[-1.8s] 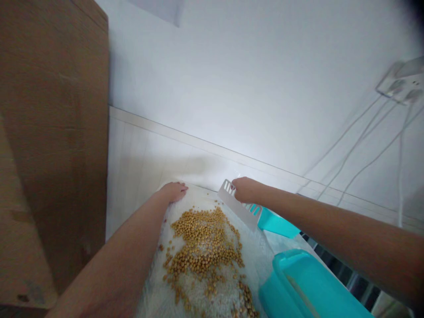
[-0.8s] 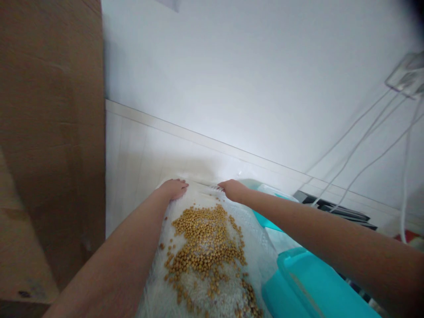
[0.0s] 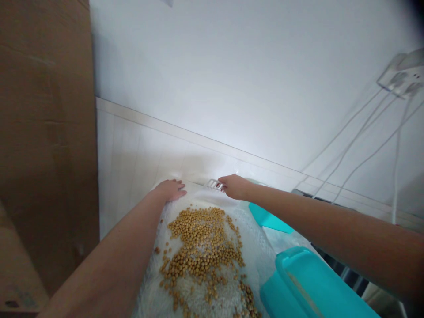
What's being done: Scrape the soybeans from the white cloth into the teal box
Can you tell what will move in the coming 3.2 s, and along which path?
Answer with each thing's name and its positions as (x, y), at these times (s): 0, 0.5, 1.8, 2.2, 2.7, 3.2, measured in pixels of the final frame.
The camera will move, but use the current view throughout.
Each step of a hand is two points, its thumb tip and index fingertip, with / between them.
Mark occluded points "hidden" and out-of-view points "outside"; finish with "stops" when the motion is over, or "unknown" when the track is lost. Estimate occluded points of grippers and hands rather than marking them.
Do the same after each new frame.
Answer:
white slotted plastic scraper: (216, 193) (221, 189) (221, 197) (226, 188) (220, 194) (220, 194)
right hand: (225, 188)/(219, 188) (230, 186)/(226, 185) (231, 194)/(226, 192) (231, 185)/(227, 182) (225, 192)/(219, 191) (234, 193)/(228, 192)

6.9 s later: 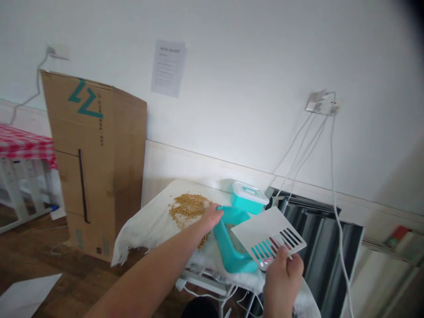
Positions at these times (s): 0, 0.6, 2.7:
white slotted plastic scraper: (268, 237) (270, 275) (197, 228)
open teal box: (235, 240) (236, 299) hidden
left hand: (222, 213)/(224, 211) (212, 245)/(216, 249) unknown
right hand: (279, 246)/(277, 242) (292, 299)/(285, 286) (209, 231)/(202, 223)

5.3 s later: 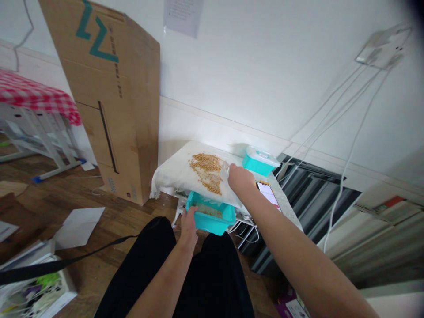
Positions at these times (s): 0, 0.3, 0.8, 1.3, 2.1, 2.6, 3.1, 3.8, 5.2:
white slotted plastic scraper: (225, 172) (210, 170) (204, 175) (205, 177) (206, 188) (213, 160) (214, 166) (215, 174) hidden
right hand: (233, 174)/(230, 171) (220, 171)/(214, 166) (213, 175)/(207, 166) (214, 179)/(206, 171) (216, 190)/(208, 181) (224, 163)/(218, 155) unknown

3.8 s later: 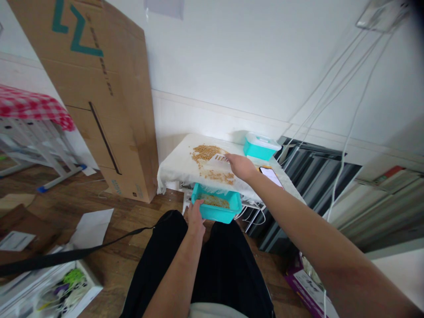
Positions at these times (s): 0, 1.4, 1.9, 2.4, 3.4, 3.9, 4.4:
white slotted plastic scraper: (219, 163) hidden (201, 172) (222, 174) (213, 172) (223, 166) (227, 168)
pile of soybeans: (208, 156) (206, 155) (197, 154) (205, 155) (209, 155) stops

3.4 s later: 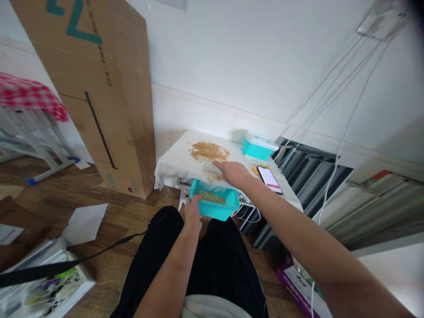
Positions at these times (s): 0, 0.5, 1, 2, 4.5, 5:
white slotted plastic scraper: (213, 169) (222, 163) (226, 166) (212, 175) (261, 122) (282, 119)
pile of soybeans: (209, 152) (209, 152) (210, 152) (209, 152) (217, 141) (217, 141)
right hand: (224, 169)/(214, 162) (232, 166)/(223, 156) (231, 166)/(228, 165) (220, 170)/(209, 166) (269, 114)/(265, 114) (297, 112)/(291, 111)

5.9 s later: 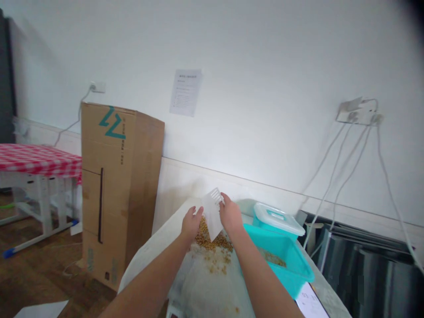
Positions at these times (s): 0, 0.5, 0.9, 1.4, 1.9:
white slotted plastic scraper: (213, 213) (210, 212) (204, 220) (206, 221) (215, 219)
pile of soybeans: (210, 240) (204, 230) (200, 235) (199, 231) (207, 233)
right hand: (223, 203)/(222, 195) (215, 205)/(213, 193) (212, 209)/(210, 199) (212, 212)/(209, 208) (223, 212)/(220, 212)

